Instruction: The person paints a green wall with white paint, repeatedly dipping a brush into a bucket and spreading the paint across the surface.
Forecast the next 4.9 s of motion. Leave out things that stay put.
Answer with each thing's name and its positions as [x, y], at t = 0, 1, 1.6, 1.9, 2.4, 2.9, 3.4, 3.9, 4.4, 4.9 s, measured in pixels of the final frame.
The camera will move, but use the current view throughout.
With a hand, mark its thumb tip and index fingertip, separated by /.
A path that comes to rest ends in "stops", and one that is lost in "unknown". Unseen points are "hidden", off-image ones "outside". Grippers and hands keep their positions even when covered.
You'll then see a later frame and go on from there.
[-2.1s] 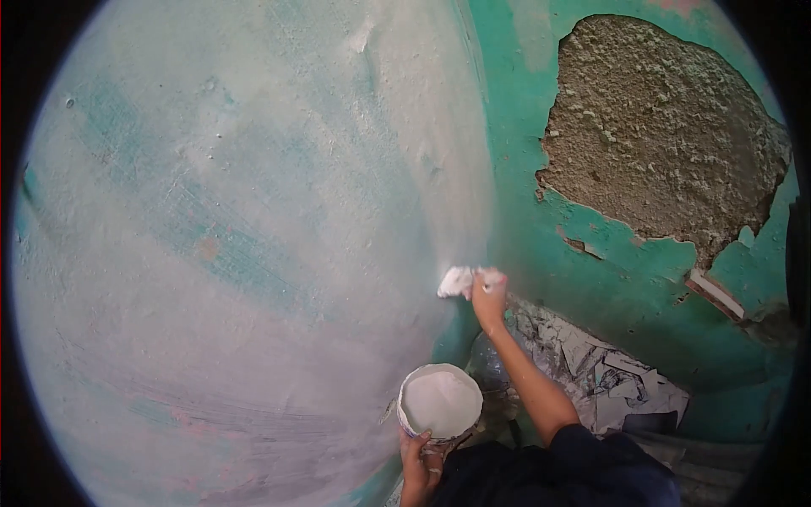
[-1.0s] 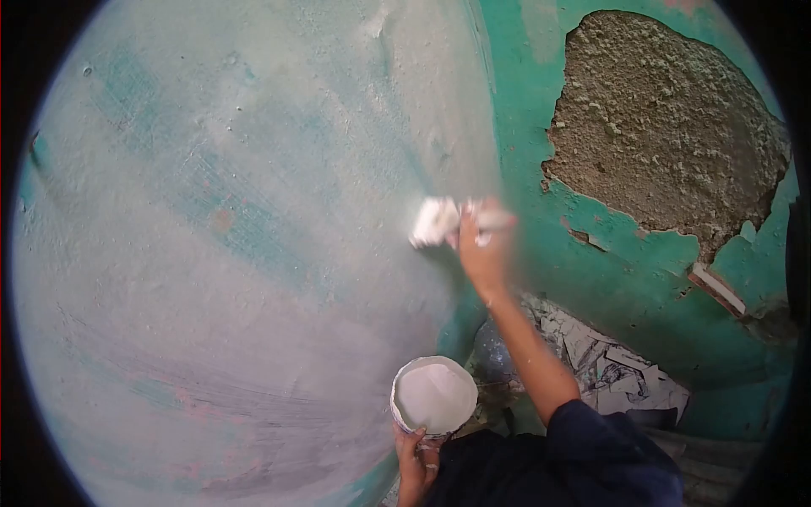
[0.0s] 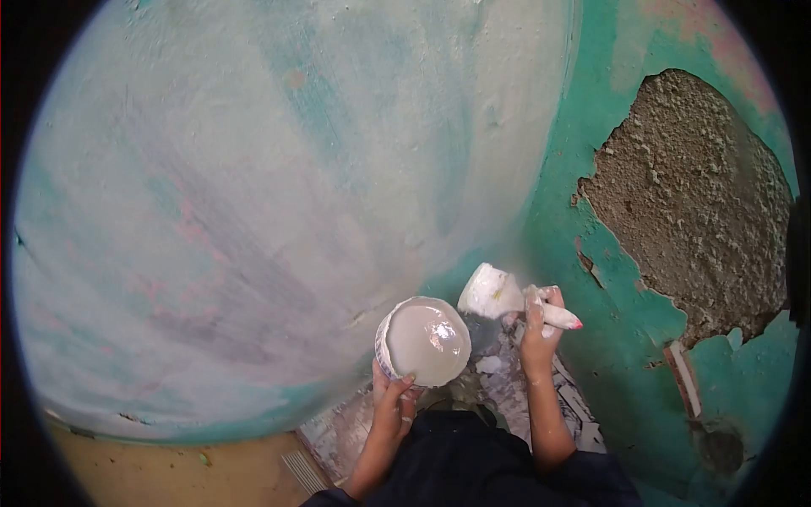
white paintbrush with red-tipped handle: [514, 299] [567, 369] [547, 346] [514, 273] [450, 187] [440, 13] [444, 228] [407, 77] [430, 240] [348, 155]
small white paint bucket: [423, 343] [505, 393] [480, 389] [402, 395] [342, 390] [331, 393] [332, 399] [358, 398] [369, 411] [394, 405]
left hand: [410, 379]/[392, 346] [500, 428]/[472, 393] [465, 432]/[440, 389] [387, 435]/[372, 392] [326, 389]/[322, 354] [311, 417]/[314, 386] [314, 423]/[318, 397] [339, 429]/[334, 402] [360, 445]/[352, 423] [383, 435]/[385, 424]
right hand: [528, 296]/[529, 297] [573, 358]/[574, 353] [571, 335]/[559, 335] [538, 269]/[532, 263] [472, 192]/[472, 185] [455, 10]/[464, 22] [459, 220]/[458, 218] [428, 79]/[425, 82] [435, 233]/[439, 230] [371, 176]/[344, 150]

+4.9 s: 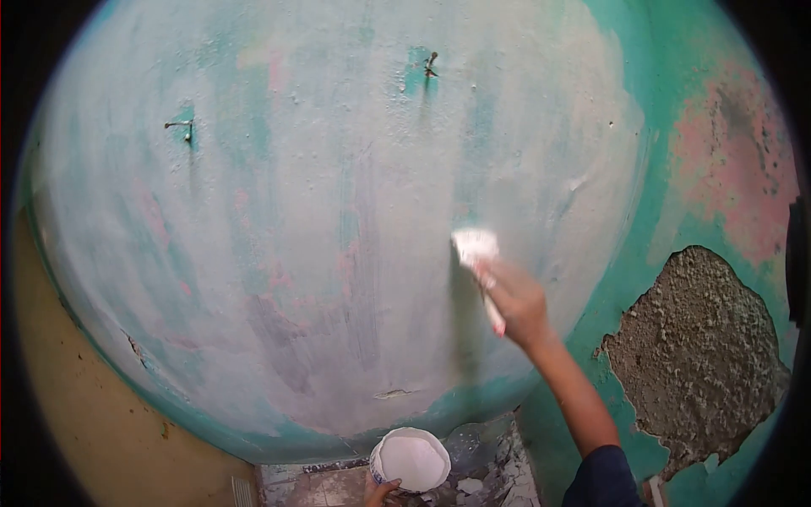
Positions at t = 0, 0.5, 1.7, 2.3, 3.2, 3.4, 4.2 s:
white paintbrush with red-tipped handle: [483, 271] [498, 222] [496, 204] [524, 32] [496, 134] [461, 297] [422, 430]
small white paint bucket: [409, 461] [411, 463] [409, 461] [405, 457] [405, 464] [400, 466] [362, 432]
left hand: [391, 481]/[392, 476] [400, 495]/[394, 479] [394, 482]/[388, 469] [390, 480]/[385, 467] [392, 487]/[388, 474] [387, 486]/[383, 478] [355, 461]/[339, 434]
right hand: [489, 288]/[483, 268] [505, 239]/[496, 221] [514, 223]/[491, 199] [527, 54]/[517, 42] [509, 159]/[491, 129] [472, 315]/[454, 293] [426, 425]/[429, 420]

